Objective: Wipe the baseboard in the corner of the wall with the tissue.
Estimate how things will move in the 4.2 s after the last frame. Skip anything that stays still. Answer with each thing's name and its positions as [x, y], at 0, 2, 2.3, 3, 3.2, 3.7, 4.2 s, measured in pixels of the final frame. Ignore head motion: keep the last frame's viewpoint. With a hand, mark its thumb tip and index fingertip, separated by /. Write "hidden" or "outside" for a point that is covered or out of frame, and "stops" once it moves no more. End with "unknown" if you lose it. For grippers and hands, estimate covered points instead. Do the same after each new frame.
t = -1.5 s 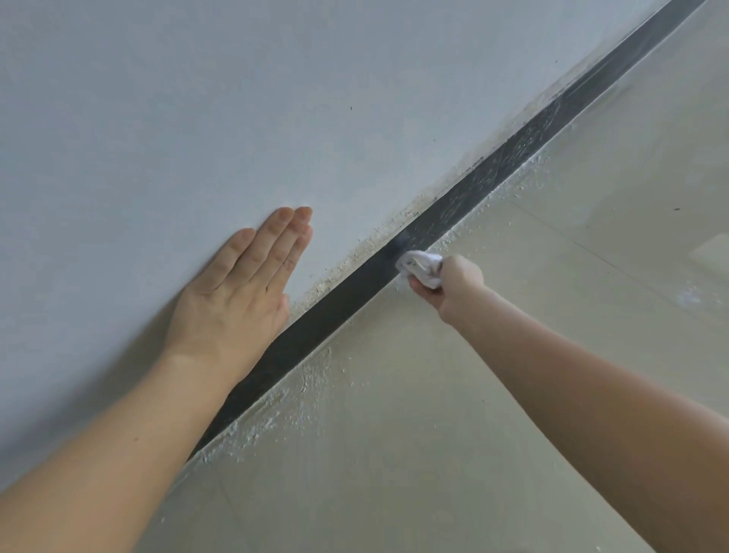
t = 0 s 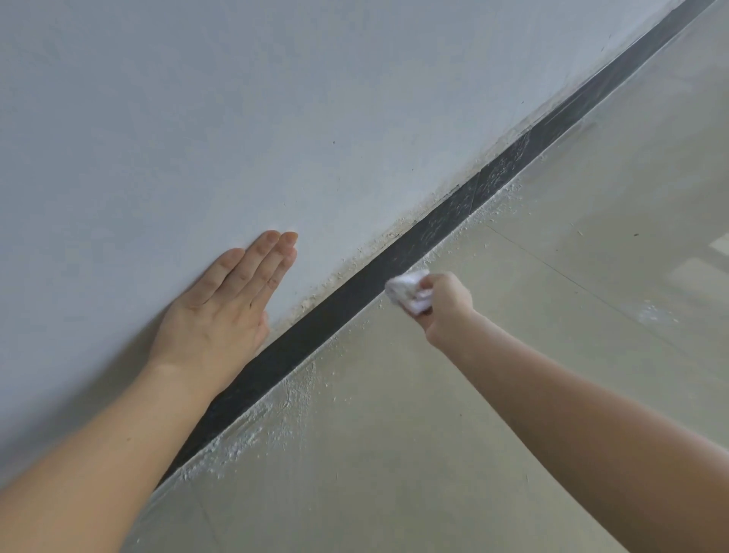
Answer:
crumpled white tissue: [409, 292] [397, 272] [440, 236] [418, 238] [470, 212] [405, 270] [469, 242]
right hand: [415, 288]/[418, 283] [404, 263]/[394, 259] [451, 231]/[435, 226] [434, 228]/[420, 231] [485, 209]/[469, 209] [414, 264]/[412, 261] [483, 241]/[477, 239]

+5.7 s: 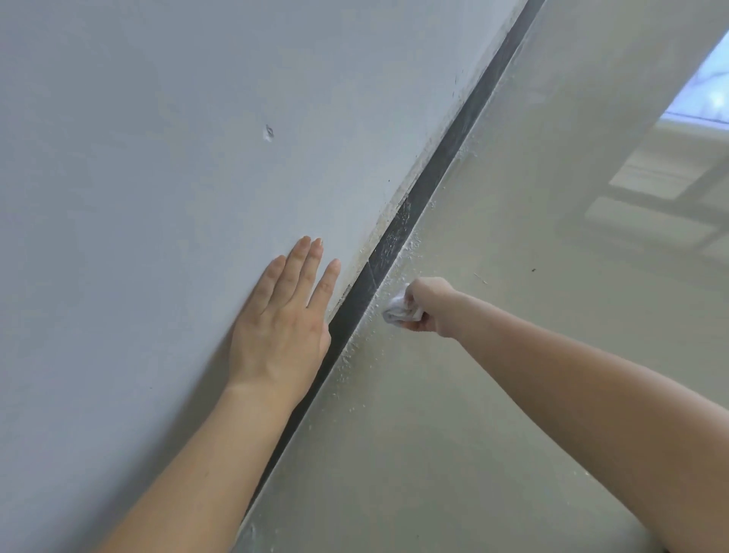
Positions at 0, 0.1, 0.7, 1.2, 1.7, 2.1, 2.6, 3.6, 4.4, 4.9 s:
crumpled white tissue: [400, 309] [375, 326] [423, 241] [377, 297] [418, 263] [409, 227] [379, 255] [459, 168] [463, 165] [435, 175]
left hand: [312, 319]/[322, 258] [317, 312]/[327, 251] [382, 205]/[393, 157] [373, 207]/[385, 162] [382, 179]/[391, 141] [383, 182]/[393, 142] [381, 180]/[394, 143] [395, 177]/[406, 137] [412, 161]/[416, 124] [419, 146]/[415, 118]
right hand: [407, 300]/[401, 297] [389, 322]/[380, 317] [423, 235]/[421, 235] [379, 293]/[380, 284] [422, 254]/[420, 251] [415, 232]/[407, 225] [390, 255]/[382, 250] [448, 167]/[450, 168] [467, 176]/[466, 171] [443, 174]/[437, 169]

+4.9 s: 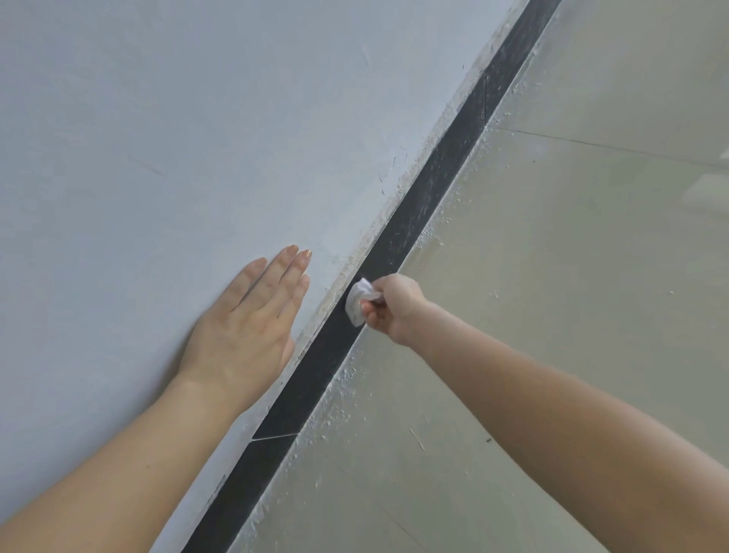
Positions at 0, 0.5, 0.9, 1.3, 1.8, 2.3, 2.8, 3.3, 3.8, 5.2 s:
crumpled white tissue: [361, 300] [351, 354] [412, 270] [323, 355] [375, 321] [411, 258] [394, 283] [412, 273] [445, 193] [499, 22]
left hand: [289, 317]/[298, 262] [291, 318]/[298, 262] [292, 316]/[301, 260] [291, 316]/[298, 262] [346, 278]/[357, 224] [349, 238]/[359, 190] [352, 243]/[360, 194] [348, 245]/[355, 200] [352, 245]/[355, 202] [414, 84]/[424, 16]
right hand: [376, 294]/[362, 294] [365, 350]/[355, 352] [421, 277]/[413, 272] [334, 346]/[318, 348] [388, 316]/[370, 316] [421, 256]/[405, 256] [403, 264]/[397, 266] [423, 264]/[418, 262] [460, 195]/[452, 188] [508, 3]/outside

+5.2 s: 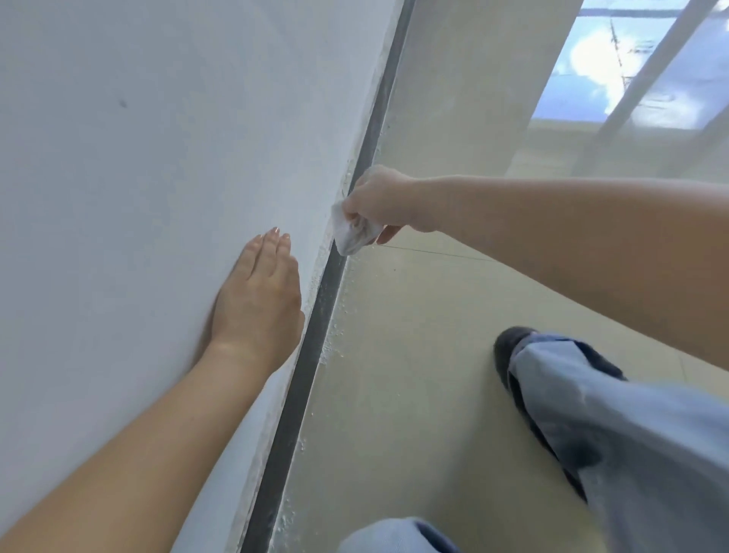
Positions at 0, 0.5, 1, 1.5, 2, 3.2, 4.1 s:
crumpled white tissue: [353, 229] [338, 329] [331, 330] [341, 342] [354, 263] [331, 287] [364, 240]
left hand: [300, 287]/[295, 231] [322, 261]/[323, 227] [320, 254]/[316, 226] [322, 237]/[311, 229] [322, 235]/[309, 235] [304, 262]/[302, 246] [318, 256]/[305, 230]
right hand: [356, 213]/[355, 212] [347, 323]/[346, 328] [337, 327]/[331, 321] [348, 334]/[343, 337] [363, 256]/[355, 260] [337, 278]/[330, 283] [370, 234]/[368, 232]

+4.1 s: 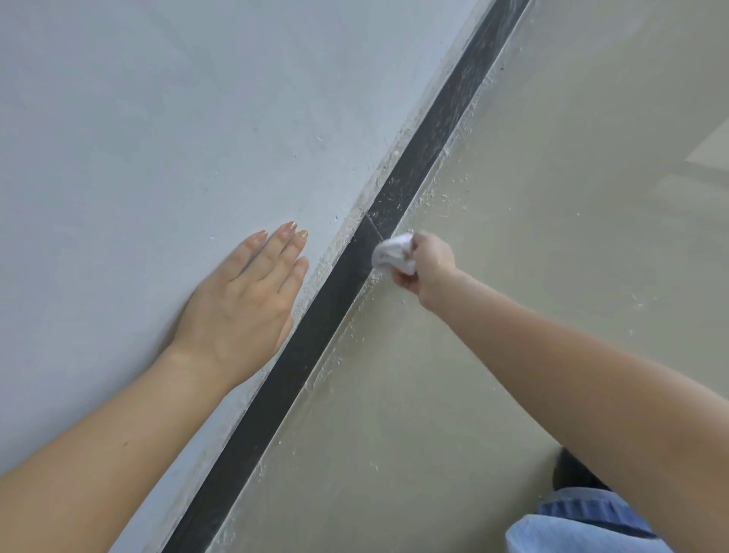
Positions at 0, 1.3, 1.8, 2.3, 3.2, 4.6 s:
crumpled white tissue: [394, 254] [403, 228] [352, 307] [443, 237] [444, 129] [389, 221]
left hand: [287, 293]/[289, 246] [307, 277]/[306, 225] [302, 276]/[306, 228] [343, 250]/[350, 188] [352, 103]/[366, 51] [391, 86]/[421, 33]
right hand: [407, 247]/[401, 246] [412, 231]/[407, 221] [358, 293]/[356, 288] [450, 239]/[448, 228] [441, 114]/[444, 123] [402, 219]/[374, 220]

